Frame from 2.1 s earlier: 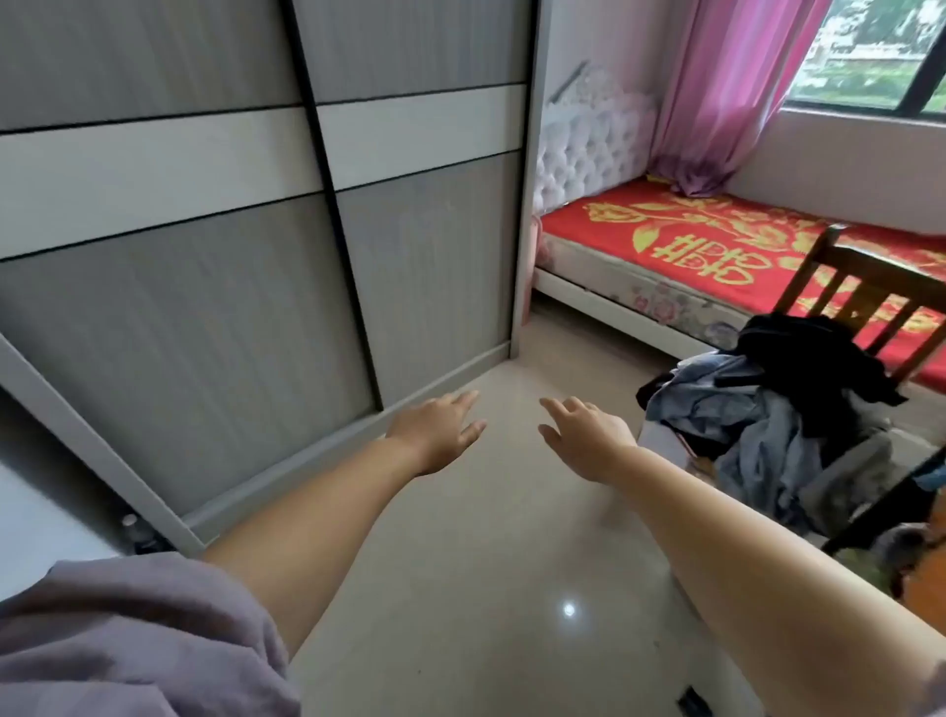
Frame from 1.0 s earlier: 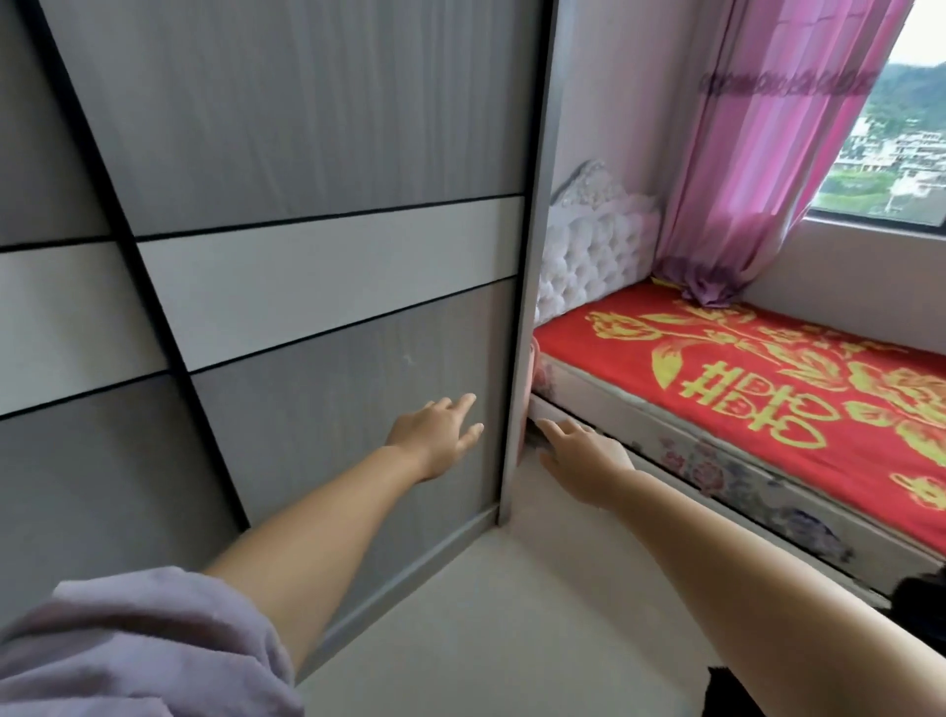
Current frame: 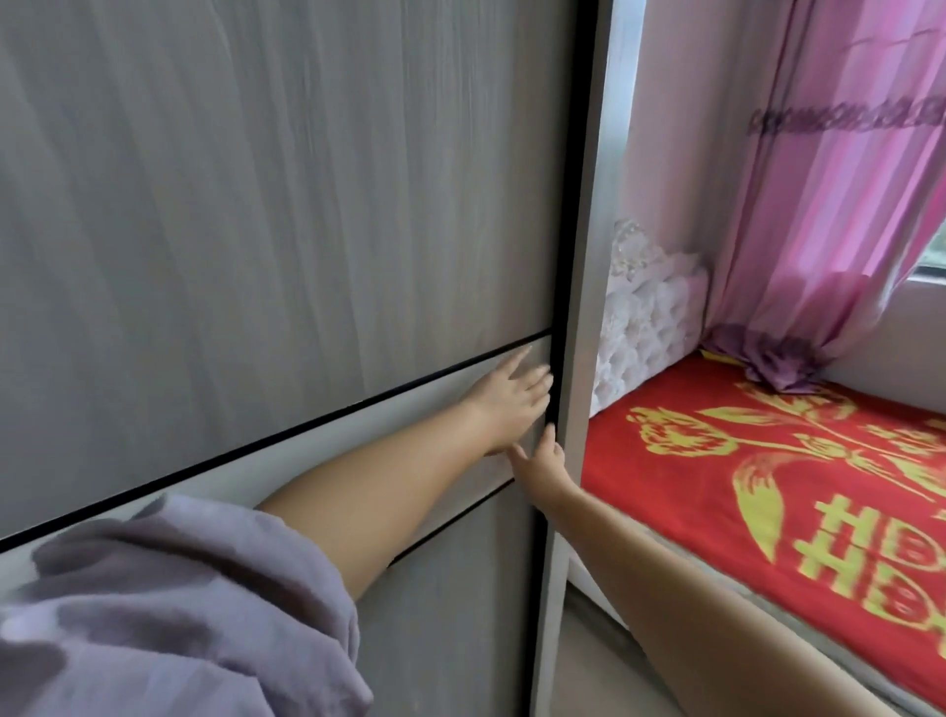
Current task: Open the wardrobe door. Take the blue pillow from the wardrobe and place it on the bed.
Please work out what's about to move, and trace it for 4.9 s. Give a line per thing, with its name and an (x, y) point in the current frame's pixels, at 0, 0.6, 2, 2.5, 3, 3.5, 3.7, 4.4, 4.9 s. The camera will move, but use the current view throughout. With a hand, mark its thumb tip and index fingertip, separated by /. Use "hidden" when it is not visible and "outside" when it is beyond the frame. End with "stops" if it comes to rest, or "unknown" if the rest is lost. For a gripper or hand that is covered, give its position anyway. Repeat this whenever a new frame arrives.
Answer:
gray sliding wardrobe door: (310, 370) (336, 364) outside hidden hidden hidden hidden hidden hidden
blue pillow: hidden hidden (328, 649) (328, 649) (328, 649) (328, 649) (328, 649) (310, 657) (326, 640)
left hand: (523, 420)/(551, 385) (542, 389)/(560, 368) outside outside outside (253, 694)/(251, 668) (276, 652)/(268, 632) (267, 690)/(239, 646) (256, 640)/(252, 636)
right hand: (506, 439)/(550, 421) (511, 435)/(549, 417) outside outside outside (350, 624)/(352, 609) (353, 597)/(357, 581) (348, 634)/(341, 586) (355, 596)/(355, 591)

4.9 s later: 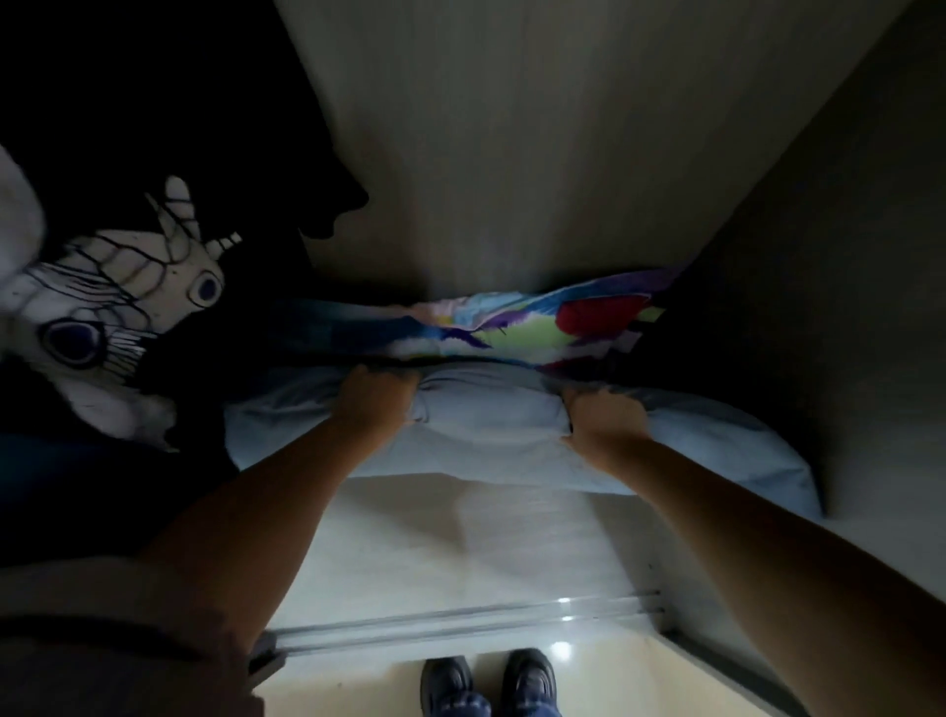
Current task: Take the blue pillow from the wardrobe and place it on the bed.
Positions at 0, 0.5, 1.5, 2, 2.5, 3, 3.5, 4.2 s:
blue pillow: (500, 429) (619, 634) hidden hidden hidden hidden hidden hidden
left hand: (409, 390)/(407, 375) (509, 525)/(534, 452) unknown
right hand: (567, 409)/(568, 396) outside/(780, 677) unknown

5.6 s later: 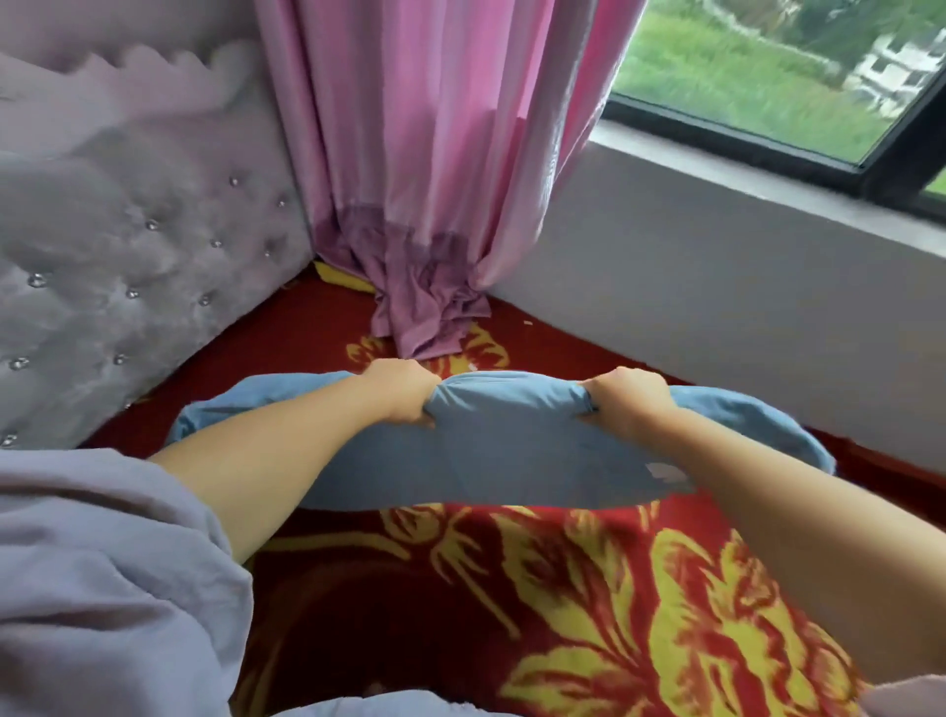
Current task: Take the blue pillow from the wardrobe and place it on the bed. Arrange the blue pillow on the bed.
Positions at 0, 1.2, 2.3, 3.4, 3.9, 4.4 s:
blue pillow: (503, 444) (325, 265) (305, 315) (323, 315) stops
left hand: (433, 422)/(429, 399) (260, 258)/(234, 258) (215, 390)/(174, 421) (247, 287)/(226, 284) (215, 182)/(217, 188) (94, 215)/(95, 216)
right hand: (570, 416)/(584, 397) (339, 189)/(348, 177) (329, 300)/(318, 286) (333, 271)/(321, 262) (312, 182)/(302, 171) (226, 204)/(227, 186)

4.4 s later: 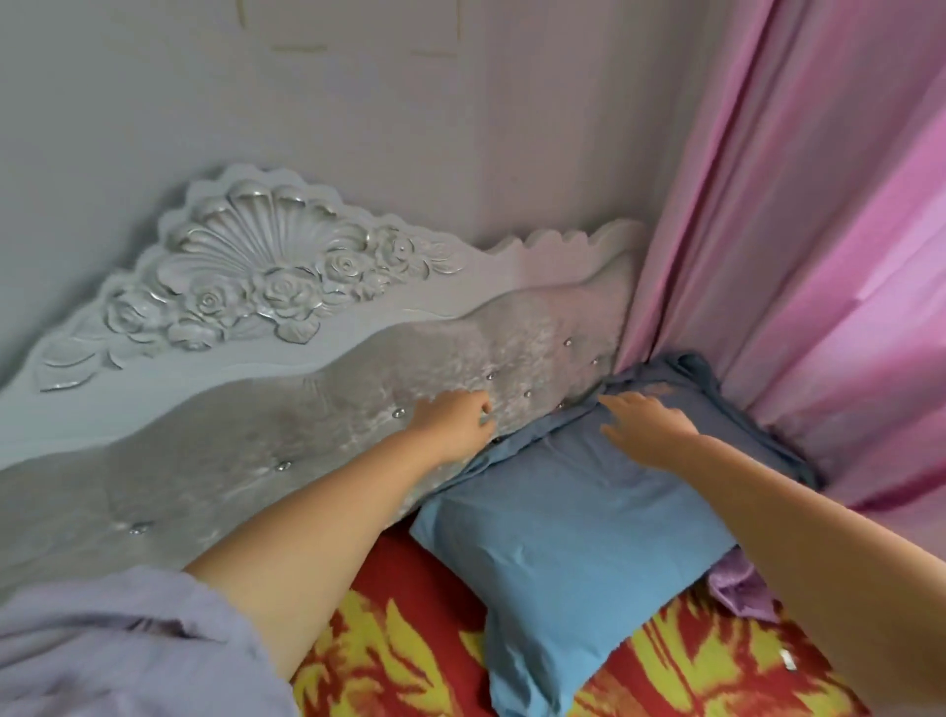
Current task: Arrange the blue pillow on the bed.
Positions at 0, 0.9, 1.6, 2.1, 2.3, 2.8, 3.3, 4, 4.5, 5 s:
left hand: (492, 420)/(488, 412) (695, 535)/(679, 512) (382, 692)/(370, 651) outside/(548, 690) outside outside outside outside unknown
right hand: (602, 423)/(602, 394) (832, 550)/(809, 512) (510, 689)/(508, 646) outside outside outside outside unknown

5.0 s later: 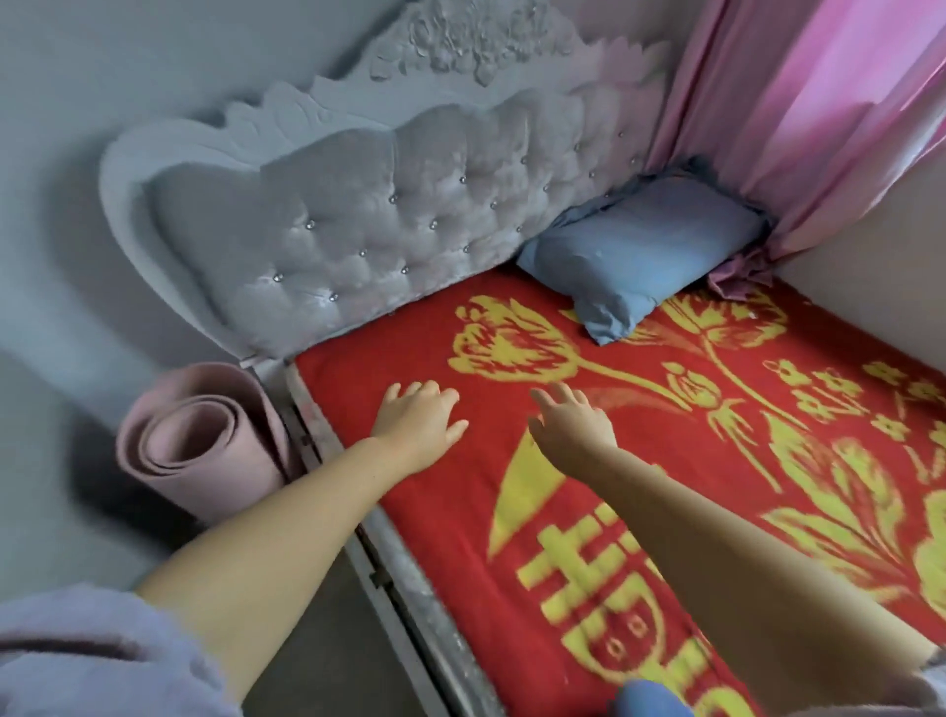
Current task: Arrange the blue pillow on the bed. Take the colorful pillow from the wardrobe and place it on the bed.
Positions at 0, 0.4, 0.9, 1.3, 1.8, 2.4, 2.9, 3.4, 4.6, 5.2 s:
left hand: (465, 420)/(452, 401) (419, 457)/(407, 435) (256, 623)/(244, 593) outside outside outside outside outside outside outside
right hand: (533, 413)/(533, 388) (488, 450)/(489, 419) (363, 564)/(363, 523) outside outside outside outside outside outside outside

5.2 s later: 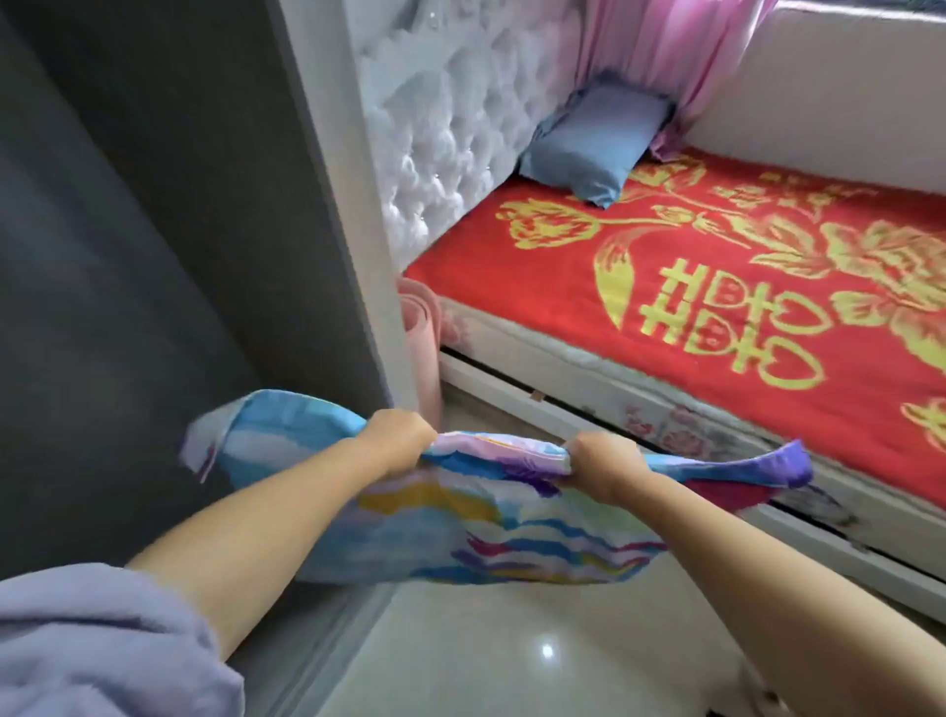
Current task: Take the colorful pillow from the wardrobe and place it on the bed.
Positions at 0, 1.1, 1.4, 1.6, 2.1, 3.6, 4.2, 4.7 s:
colorful patterned pillow: (488, 503) (639, 223) (621, 218) (611, 215) (586, 242) (532, 225) (527, 211) (535, 175)
left hand: (413, 447)/(425, 444) (616, 182)/(611, 189) (602, 191)/(594, 193) (597, 191)/(584, 194) (559, 218)/(557, 216) (483, 225)/(472, 226) (484, 215)/(470, 206) (544, 137)/(541, 127)
right hand: (551, 475)/(570, 470) (710, 177)/(725, 175) (676, 179)/(691, 177) (659, 180)/(670, 179) (616, 207)/(615, 194) (561, 250)/(582, 252) (556, 247)/(570, 253) (578, 142)/(582, 128)

